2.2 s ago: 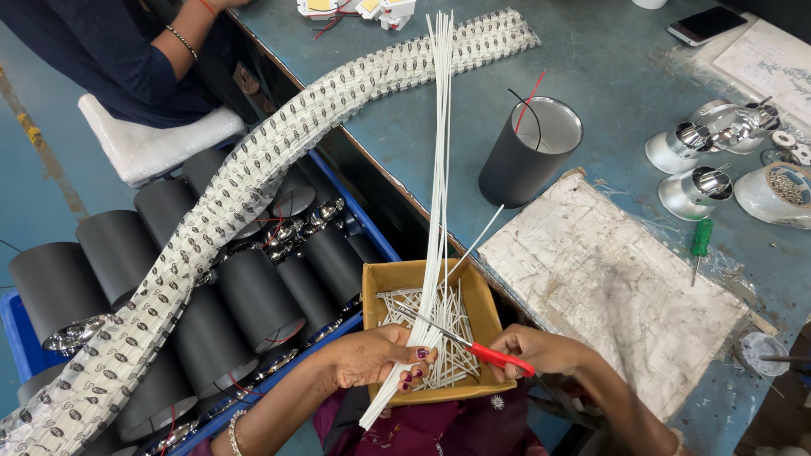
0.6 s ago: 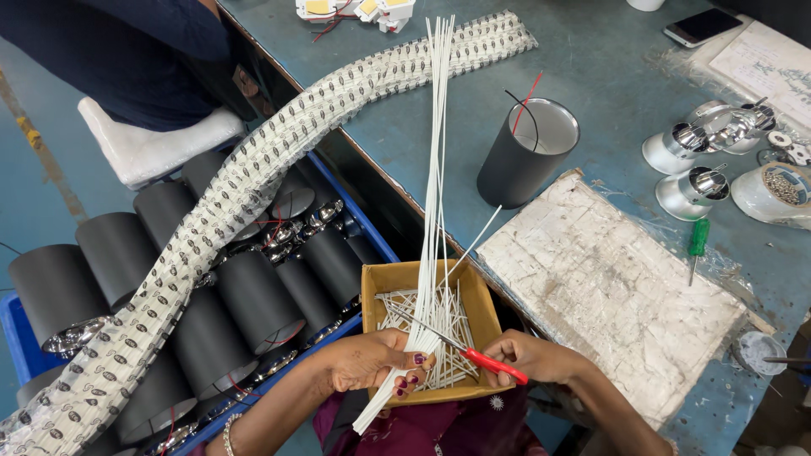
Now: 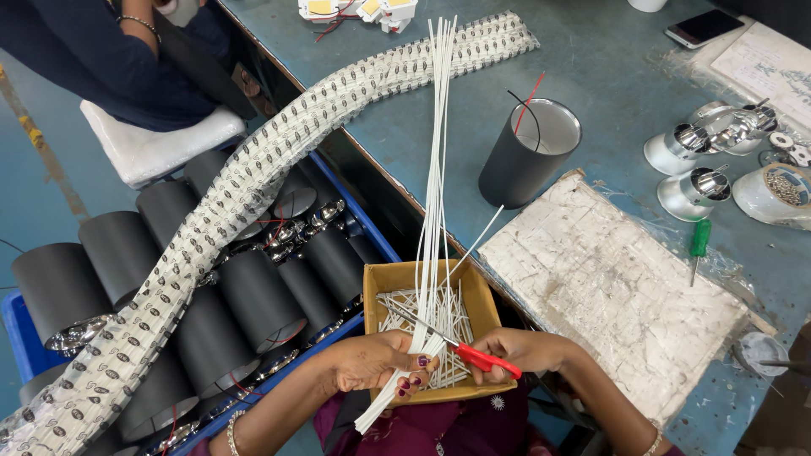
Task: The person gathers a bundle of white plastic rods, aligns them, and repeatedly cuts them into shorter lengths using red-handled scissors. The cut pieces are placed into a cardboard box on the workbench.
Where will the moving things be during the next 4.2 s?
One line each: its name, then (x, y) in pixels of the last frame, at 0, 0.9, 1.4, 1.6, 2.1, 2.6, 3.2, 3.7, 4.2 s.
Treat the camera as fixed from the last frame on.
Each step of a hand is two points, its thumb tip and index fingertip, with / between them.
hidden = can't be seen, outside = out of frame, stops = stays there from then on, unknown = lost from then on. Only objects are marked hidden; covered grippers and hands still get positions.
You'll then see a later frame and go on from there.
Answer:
red-handled scissors: (459, 347) (484, 330) (602, 316) (610, 315) (617, 308) stops
bundle of long white rods: (433, 231) (433, 182) (433, 182) (433, 182) (433, 182) (430, 180) (436, 186) (436, 195) (448, 219)
bunch of short white rod pieces: hidden (395, 368) (440, 353) (437, 364) hidden hidden hidden hidden hidden
single white rod: (473, 246) (473, 246) (473, 246) (473, 246) (473, 246) (473, 246) (458, 224) (457, 217) (473, 250)
left hand: (429, 360)/(431, 368) (420, 344)/(423, 351) (441, 354)/(443, 351) (446, 356)/(441, 362) (464, 308)/(485, 320) (428, 234)/(401, 226) (443, 235)/(445, 245) (442, 241)/(449, 243) (458, 269)/(470, 273)
right hand: (488, 384)/(483, 379) (505, 367)/(510, 372) (611, 354)/(617, 349) (629, 354)/(652, 341) (474, 348)/(469, 330) (459, 276)/(453, 276) (441, 257)/(443, 261) (444, 255)/(442, 260) (470, 256)/(471, 266)

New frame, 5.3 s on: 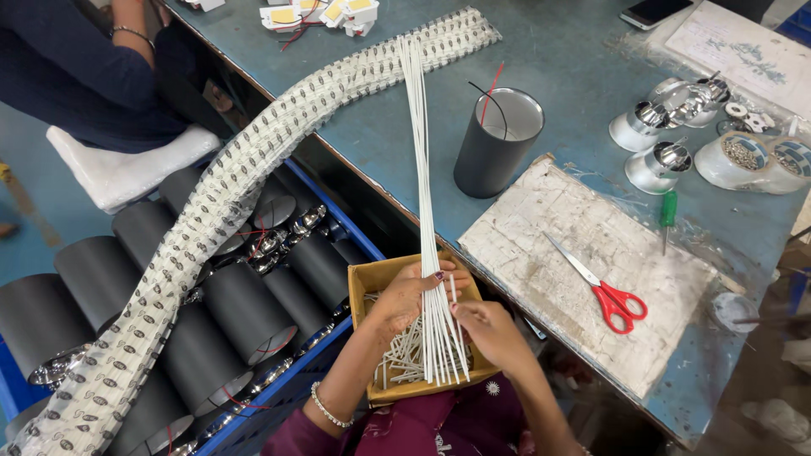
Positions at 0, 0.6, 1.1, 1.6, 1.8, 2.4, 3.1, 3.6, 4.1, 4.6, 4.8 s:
bundle of long white rods: (426, 213) (428, 211) (429, 206) (428, 206) (428, 206) (433, 205) (430, 197) stops
left hand: (440, 274)/(450, 266) (441, 272)/(456, 272) (444, 292)/(451, 290) (445, 294)/(454, 292) (444, 293)/(454, 290) (447, 294)/(457, 292) (447, 296)/(454, 296) (447, 291)/(455, 292) (446, 291)/(455, 291) (441, 286)/(457, 293) (438, 285)/(459, 294)
right hand: (454, 309)/(445, 318) (443, 312)/(436, 327) (441, 312)/(431, 333) (447, 323)/(441, 343) (457, 369)/(462, 330) (430, 386)/(455, 297) (425, 367)/(452, 300) (443, 331)/(462, 304) (476, 326)/(463, 331) (443, 325)/(433, 340) (439, 328)/(431, 341)

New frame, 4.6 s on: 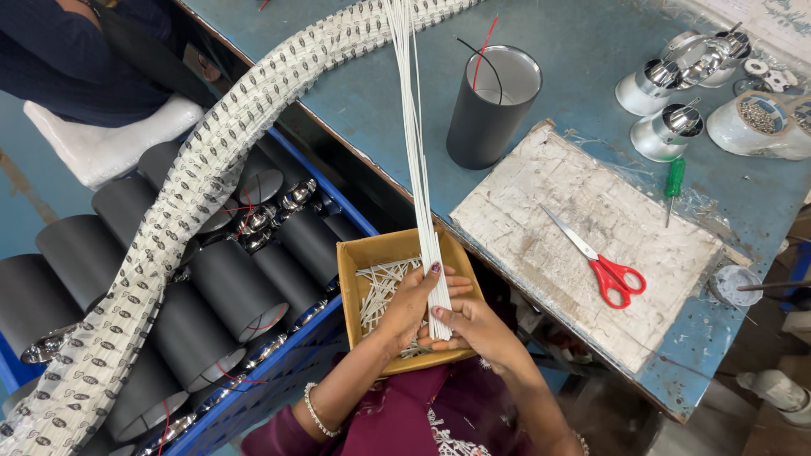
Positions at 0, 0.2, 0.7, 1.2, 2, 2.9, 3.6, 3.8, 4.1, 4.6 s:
left hand: (434, 266)/(452, 273) (432, 265)/(455, 273) (436, 285)/(445, 288) (438, 282)/(447, 279) stops
right hand: (436, 307)/(427, 321) (433, 309)/(425, 322) (436, 306)/(428, 321) (436, 305)/(428, 324) (427, 342)/(449, 283) (452, 320)/(448, 331) (431, 343)/(460, 315) (421, 346)/(457, 301) (418, 336)/(456, 291) (435, 315)/(418, 328)

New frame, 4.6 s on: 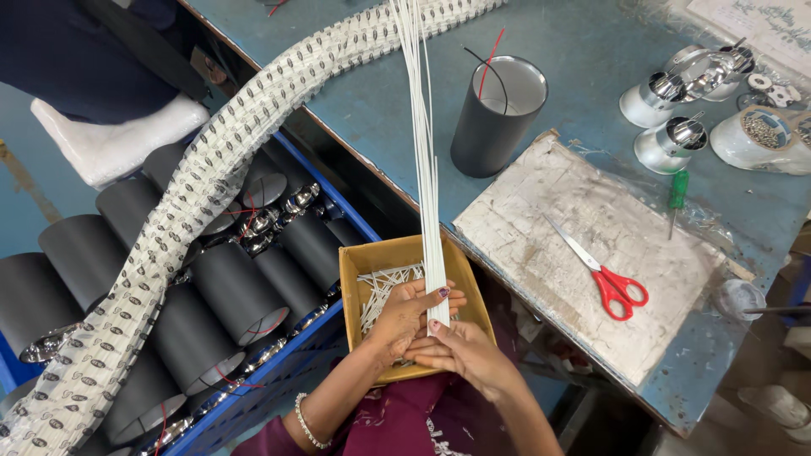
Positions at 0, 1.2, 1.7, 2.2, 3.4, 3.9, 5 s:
red-handled scissors: (598, 270) (598, 270) (598, 270) (598, 270) (536, 317) (451, 329) (434, 323)
bundle of long white rods: (426, 170) (423, 168) (422, 170) (424, 173) (410, 217) (405, 228) (403, 228)
left hand: (444, 289)/(451, 285) (437, 267)/(448, 270) (433, 261)/(446, 265) (434, 262)/(444, 267) (401, 322)/(409, 328) (392, 335)/(398, 340) (391, 338)/(394, 344)
right hand: (436, 322)/(418, 335) (433, 318)/(429, 341) (432, 320)/(425, 343) (437, 324)/(425, 347) (560, 362)/(537, 357) (478, 355)/(476, 361) (462, 345)/(464, 354)

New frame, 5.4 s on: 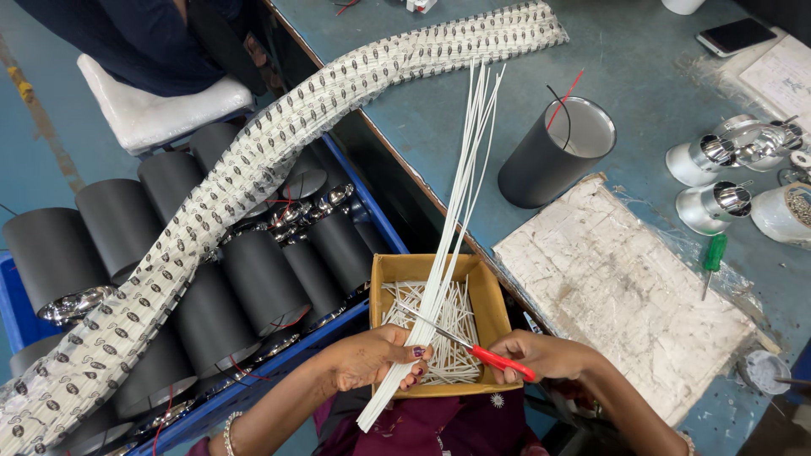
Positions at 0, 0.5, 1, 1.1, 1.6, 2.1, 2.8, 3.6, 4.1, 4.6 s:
red-handled scissors: (473, 348) (480, 352) (484, 360) (484, 361) (470, 356) (474, 358) (483, 365) (470, 360) (476, 366) (475, 365)
bundle of long white rods: (446, 247) (449, 246) (451, 247) (451, 247) (456, 253) (457, 252) (458, 252) (456, 250) (455, 251) (463, 249)
left hand: (423, 353)/(423, 360) (423, 354)/(422, 358) (425, 358)/(423, 363) (424, 358)/(423, 364) (434, 367)/(436, 367) (432, 364)/(431, 369) (425, 365)/(424, 369) (425, 375)/(426, 376) (428, 370)/(427, 374) (423, 379)/(429, 375)
right hand: (498, 379)/(510, 379) (507, 383)/(520, 382) (510, 389)/(519, 395) (509, 392)/(516, 396) (497, 390)/(491, 391) (498, 391)/(503, 395) (504, 394)/(514, 399) (496, 402)/(493, 401) (497, 404)/(508, 407) (503, 409)/(493, 407)

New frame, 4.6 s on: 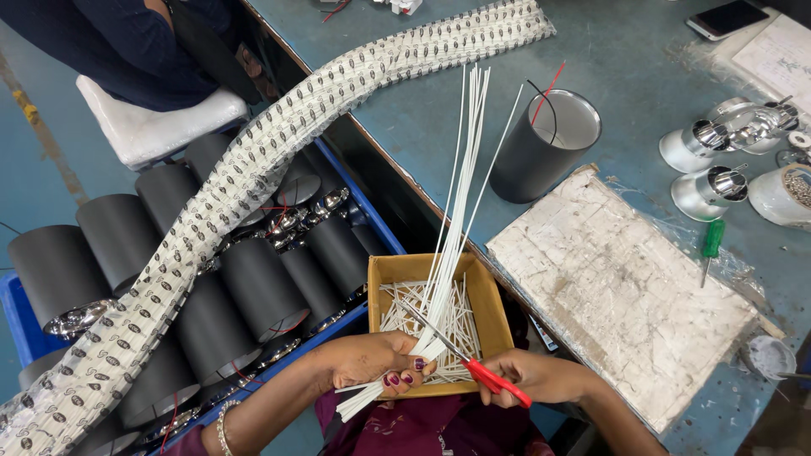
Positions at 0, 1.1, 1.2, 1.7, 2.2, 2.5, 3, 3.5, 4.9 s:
red-handled scissors: (469, 362) (484, 369) (483, 368) (484, 370) (483, 365) (490, 351) (596, 344) (639, 330) (648, 312)
bundle of long white rods: (449, 247) (457, 229) (459, 229) (466, 211) (468, 204) (468, 204) (468, 204) (468, 204) (462, 220)
bunch of short white rod pieces: hidden hidden hidden hidden (405, 372) (403, 366) (397, 325) (396, 303) hidden
left hand: (418, 378)/(423, 374) (424, 374)/(432, 374) (427, 372)/(431, 374) (429, 377)/(439, 377) (431, 371)/(438, 373) (429, 366)/(438, 366) (416, 298)/(426, 300) (406, 280)/(402, 291) (441, 278)/(444, 296)
right hand: (497, 405)/(489, 403) (510, 414)/(511, 405) (509, 408)/(512, 405) (508, 414)/(501, 409) (504, 404)/(506, 403) (508, 392)/(510, 400) (591, 390)/(579, 390) (635, 376)/(637, 373) (458, 296)/(449, 313)

